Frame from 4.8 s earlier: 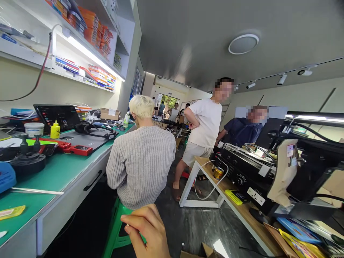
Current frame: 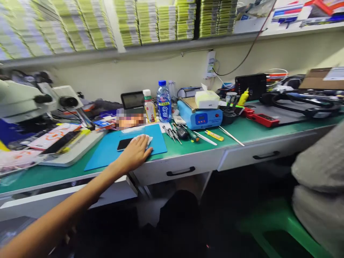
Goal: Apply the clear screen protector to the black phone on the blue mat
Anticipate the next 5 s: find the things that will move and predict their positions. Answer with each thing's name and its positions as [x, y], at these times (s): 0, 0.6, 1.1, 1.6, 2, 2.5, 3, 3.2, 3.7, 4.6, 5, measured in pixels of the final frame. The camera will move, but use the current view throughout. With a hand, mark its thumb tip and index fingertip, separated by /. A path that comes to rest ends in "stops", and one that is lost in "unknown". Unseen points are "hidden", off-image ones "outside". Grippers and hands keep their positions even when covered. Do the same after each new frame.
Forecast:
white cleaning wipe: [144, 140] [143, 140] [137, 140] [121, 129] [116, 126] [119, 131] [105, 132] [100, 132] stops
left hand: [150, 150]/[151, 140] [150, 150]/[151, 140] [153, 155]/[151, 141] [139, 150]/[132, 130] [133, 149]/[124, 126] [132, 150]/[127, 133] unknown

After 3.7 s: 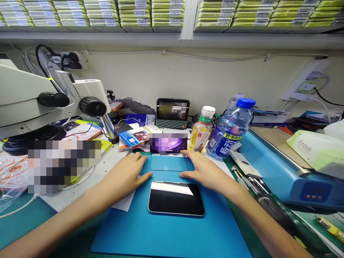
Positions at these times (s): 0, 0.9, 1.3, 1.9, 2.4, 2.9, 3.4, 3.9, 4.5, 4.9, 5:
clear screen protector: [169, 163] [172, 165] [170, 166] [168, 172] [164, 167] [161, 157] [166, 162] [167, 165] [176, 189] [177, 191] [178, 195]
left hand: [149, 172]/[148, 159] [154, 172]/[153, 156] [144, 155]/[149, 155] [144, 161]/[147, 158] [142, 160]/[147, 156] [139, 152]/[141, 147] [141, 154]/[145, 154] [144, 162]/[150, 161] [149, 193]/[154, 160] [153, 200]/[156, 165] [154, 207]/[158, 169]
right hand: [180, 173]/[179, 153] [183, 173]/[181, 149] [182, 174]/[181, 145] [179, 184]/[181, 148] [177, 180]/[180, 146] [197, 142]/[177, 159] [190, 149]/[176, 163] [191, 152]/[178, 161] [201, 198]/[194, 168] [199, 212]/[194, 169] [201, 217]/[196, 170]

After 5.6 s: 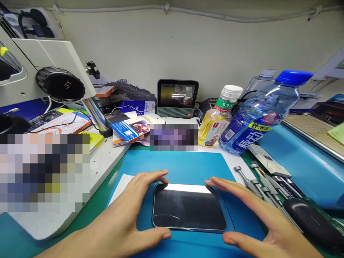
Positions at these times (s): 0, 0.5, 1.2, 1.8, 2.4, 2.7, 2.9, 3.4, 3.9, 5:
left hand: [163, 225]/[165, 173] [163, 225]/[170, 176] [163, 224]/[167, 178] [165, 227]/[166, 176] [162, 224]/[167, 175] [158, 219]/[166, 173] [156, 219]/[166, 174] [155, 220]/[166, 173] [156, 220]/[167, 172] [156, 224]/[166, 189]
right hand: [222, 228]/[212, 182] [221, 225]/[212, 182] [218, 222]/[210, 181] [218, 222]/[210, 181] [218, 222]/[210, 179] [217, 222]/[209, 180] [217, 223]/[209, 180] [217, 220]/[208, 180] [220, 220]/[212, 180] [217, 224]/[208, 179]

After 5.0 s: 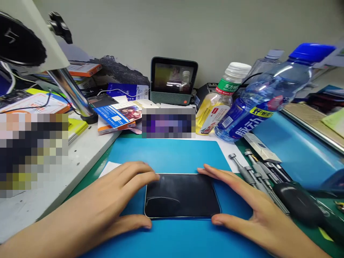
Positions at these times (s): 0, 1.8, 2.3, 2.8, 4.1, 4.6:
clear screen protector: [182, 195] [209, 231] outside [186, 197] [199, 224] [198, 219]
left hand: [150, 215]/[161, 178] [101, 190]/[150, 154] [137, 199]/outside [144, 221]/[166, 182] [152, 245]/[175, 207] [152, 237]/[174, 204]
right hand: [212, 210]/[206, 167] outside/[288, 182] unknown

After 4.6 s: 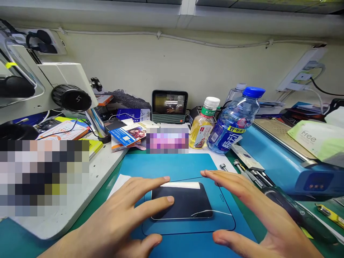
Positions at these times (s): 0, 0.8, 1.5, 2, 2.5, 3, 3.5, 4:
clear screen protector: [187, 207] [178, 178] [179, 209] [185, 202] [191, 201] [186, 201] [183, 200] [183, 199]
left hand: [156, 224]/[170, 198] [141, 179]/[160, 182] [144, 176]/[169, 196] [157, 202]/[154, 164] [146, 179]/[149, 160] [157, 218]/[161, 179] [157, 216]/[161, 184] [161, 216]/[162, 185]
right hand: [211, 223]/[208, 175] [216, 226]/[213, 169] [203, 231]/[196, 181] unknown

